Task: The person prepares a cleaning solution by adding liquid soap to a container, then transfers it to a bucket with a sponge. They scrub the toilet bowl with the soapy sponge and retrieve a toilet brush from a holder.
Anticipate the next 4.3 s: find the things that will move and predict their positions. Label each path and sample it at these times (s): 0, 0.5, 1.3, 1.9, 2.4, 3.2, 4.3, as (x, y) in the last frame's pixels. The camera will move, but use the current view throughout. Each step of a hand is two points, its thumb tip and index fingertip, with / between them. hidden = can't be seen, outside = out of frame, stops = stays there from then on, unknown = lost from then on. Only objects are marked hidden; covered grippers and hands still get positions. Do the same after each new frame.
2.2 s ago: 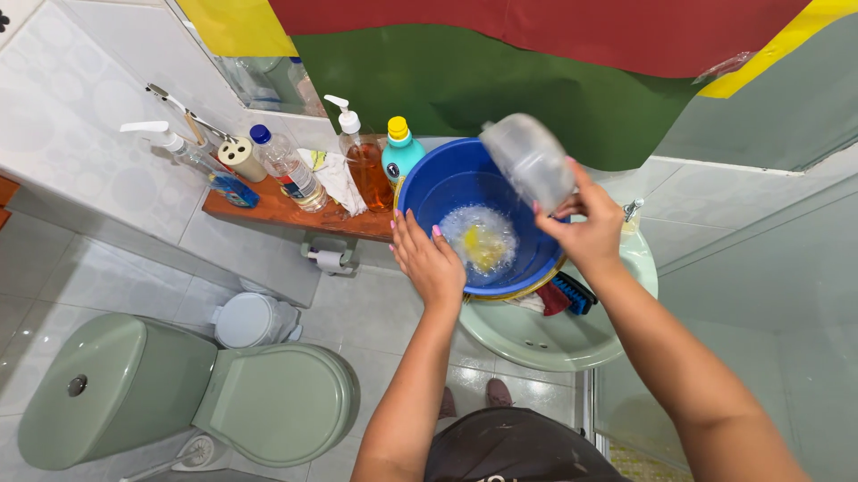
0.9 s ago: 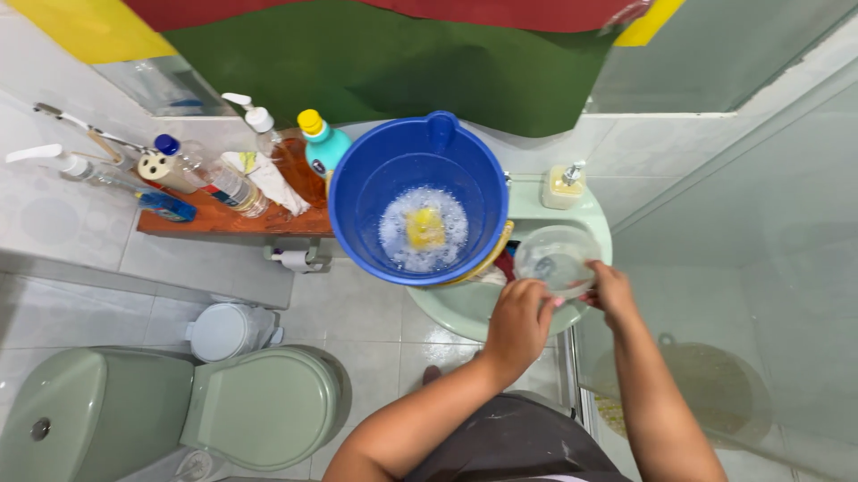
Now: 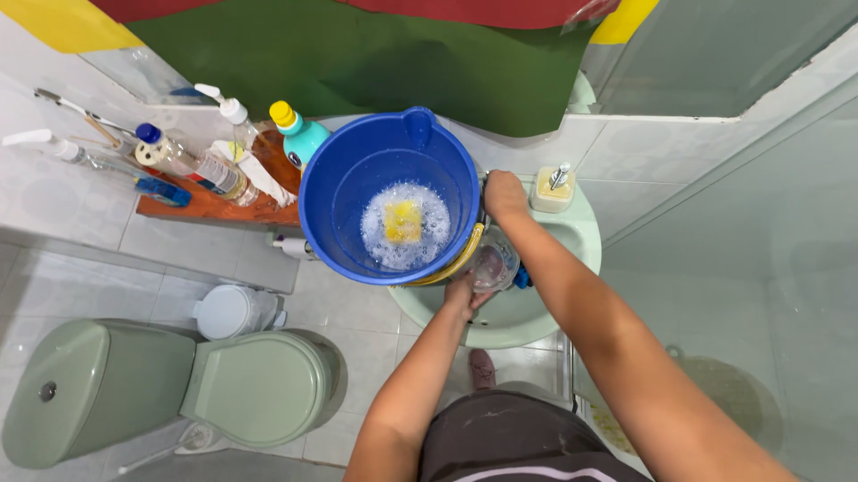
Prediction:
clear plastic bowl: (492, 261) (492, 262) (490, 261) (488, 263) (488, 263) (488, 262) (522, 208)
left hand: (469, 268)/(470, 275) (468, 269)/(469, 275) (467, 270)/(465, 276) (466, 270)/(463, 277) (465, 267)/(464, 276) (468, 267)/(466, 273) (476, 229)/(470, 218)
right hand: (494, 185)/(492, 187) (499, 184)/(494, 187) (493, 182)/(494, 188) (487, 180)/(487, 181) (484, 176)/(488, 172) (489, 170)/(503, 166) (600, 199)/(586, 196)

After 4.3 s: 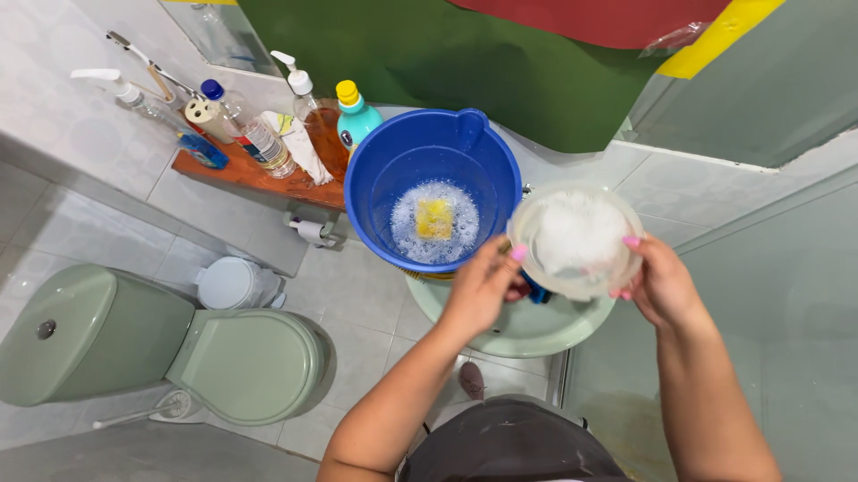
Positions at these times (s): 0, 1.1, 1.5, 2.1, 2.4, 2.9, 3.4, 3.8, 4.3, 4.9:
clear plastic bowl: (575, 238) (276, 87) (292, 33) (492, 260) (524, 230) (458, 177) stops
blue bucket with yellow handle: (433, 191) (418, 196) (422, 191) (444, 191) stops
yellow sponge: (433, 218) (433, 218) (433, 218) (433, 218) (433, 218) (433, 218) (437, 212) (443, 209) (451, 205) (461, 200)
left hand: (518, 250)/(509, 239) (373, 195)/(379, 177) (377, 193)/(380, 176) (356, 112)/(349, 94) (381, 120)/(379, 111) (416, 274)/(414, 246) (413, 238)/(412, 245) (410, 229)/(407, 245) stops
right hand: (633, 243)/(618, 237) (419, 183)/(431, 144) (553, 209)/(549, 200) (544, 321)/(549, 328) (578, 307)/(595, 309) (590, 284)/(630, 285) (445, 230)/(434, 226) (440, 234)/(440, 232) (447, 237)/(450, 230) (454, 188)/(439, 192)

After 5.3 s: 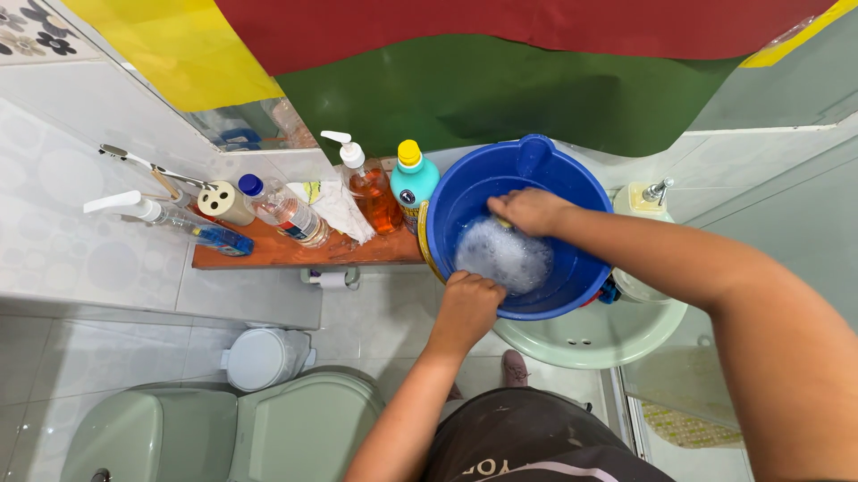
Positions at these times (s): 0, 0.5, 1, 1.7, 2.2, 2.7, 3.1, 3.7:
blue bucket with yellow handle: (520, 229) (532, 232) (540, 227) (536, 230) (540, 233) (547, 243) (554, 253) (523, 306)
yellow sponge: (501, 218) hidden hidden hidden hidden (536, 305) (536, 307) (549, 374)
left hand: (498, 283)/(495, 304) (506, 288)/(503, 303) (511, 284)/(508, 299) (510, 287)/(504, 304) (510, 289)/(506, 306) (517, 301)/(511, 318) (538, 317)/(536, 331) (539, 409)/(536, 416)
right hand: (516, 213)/(495, 206) (480, 275)/(487, 276) (524, 250)/(522, 240) (515, 240)/(510, 231) (488, 277)/(482, 274) (559, 351)/(532, 307) (572, 340)/(565, 340) (571, 411)/(570, 395)

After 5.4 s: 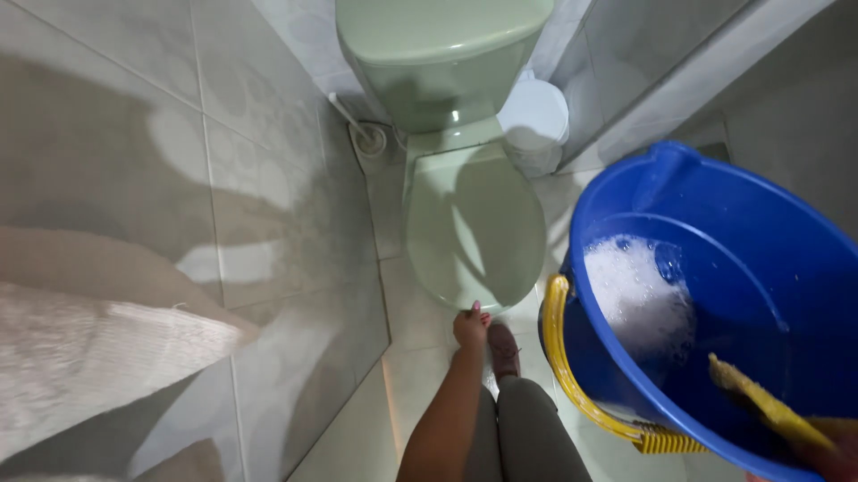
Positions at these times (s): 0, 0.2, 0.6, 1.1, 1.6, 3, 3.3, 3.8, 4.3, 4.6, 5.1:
blue bucket with yellow handle: hidden hidden hidden (657, 291) (553, 288) (525, 292) (525, 300) (519, 321) (546, 350) (543, 358) (527, 358)
yellow sponge: hidden hidden hidden (712, 333) (585, 302) (545, 296) (550, 311) (531, 370) (492, 333) (533, 409) (489, 393)
pale green toilet lid: (475, 228) (480, 213) (464, 134) (424, 158) stops
left hand: (478, 300)/(482, 313) (478, 258)/(478, 272) (444, 91)/(454, 122) (571, 294)/(560, 250) (546, 345)/(524, 340) (519, 348)/(502, 337) (515, 361)/(507, 356) (519, 384)/(516, 388) (533, 425)/(534, 431) (529, 437)/(530, 440) (519, 440)/(526, 432)

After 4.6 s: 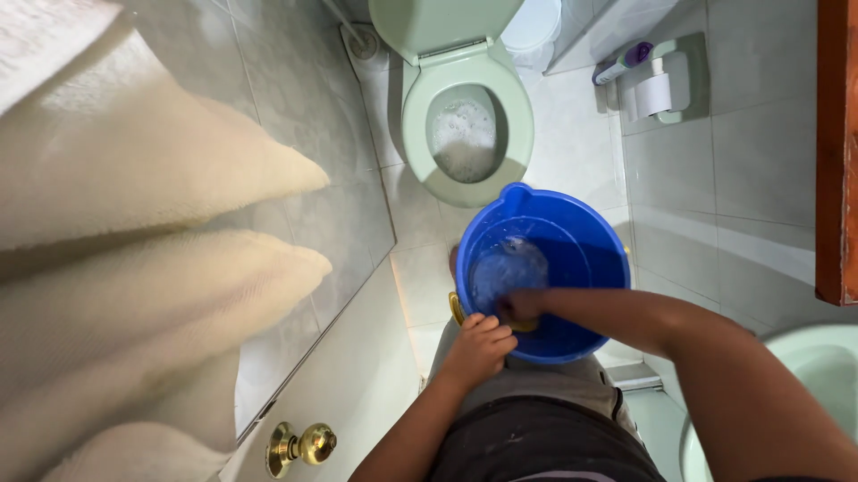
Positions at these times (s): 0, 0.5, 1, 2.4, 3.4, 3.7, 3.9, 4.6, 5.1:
blue bucket with yellow handle: (543, 274) (528, 278) (524, 290) (511, 179) (486, 116) (480, 109) (439, 143) (485, 86) (480, 89)
yellow sponge: (523, 323) (485, 299) (465, 274) (485, 81) stops
pale green toilet lid: (445, 19) (445, 19) (445, 19) (445, 19) (445, 19) outside outside (544, 127) (545, 116)
left hand: (510, 344)/(511, 347) (501, 347)/(511, 341) (517, 363)/(520, 362) (501, 245)/(506, 248) (478, 184)/(490, 181) (465, 200)/(475, 191) (436, 236)/(446, 224) (487, 167)/(501, 159) (486, 166)/(498, 160)
right hand: (504, 312)/(492, 297) (522, 286)/(521, 284) (470, 295)/(467, 271) (521, 217)/(519, 215) (542, 124)/(542, 106) outside outside (532, 190)/(531, 194) (529, 174)/(530, 177)

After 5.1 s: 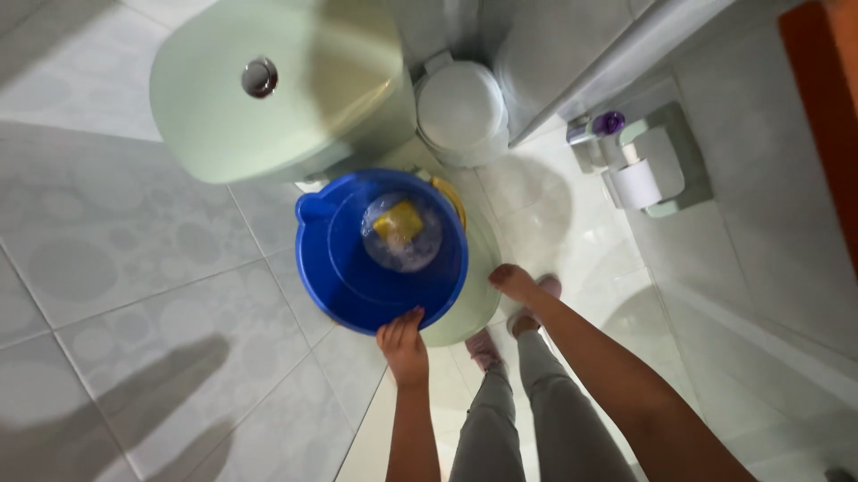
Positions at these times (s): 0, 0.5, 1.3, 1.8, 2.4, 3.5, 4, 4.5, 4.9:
blue bucket with yellow handle: (382, 252) (325, 257) stops
white pedal bin with lid: (460, 110) (460, 110) (485, 112) (476, 127) stops
white plastic trash bag: hidden hidden (486, 113) (457, 122) (462, 134) (458, 147) (466, 144) (512, 151) (607, 179)
left hand: (412, 323)/(425, 313) (514, 246)/(510, 237) (455, 106)/(446, 104) (432, 115)/(412, 95) (451, 144)/(453, 141) (425, 130)/(426, 122) (431, 137)/(438, 134) (497, 149)/(496, 130) (605, 204)/(594, 150)
right hand: (483, 277)/(486, 275) (497, 179)/(496, 175) (499, 141)/(501, 127) (484, 140)/(488, 128) (477, 114)/(473, 97) (457, 132)/(453, 132) (480, 135)/(473, 131) (514, 153)/(519, 118) (559, 200)/(576, 152)

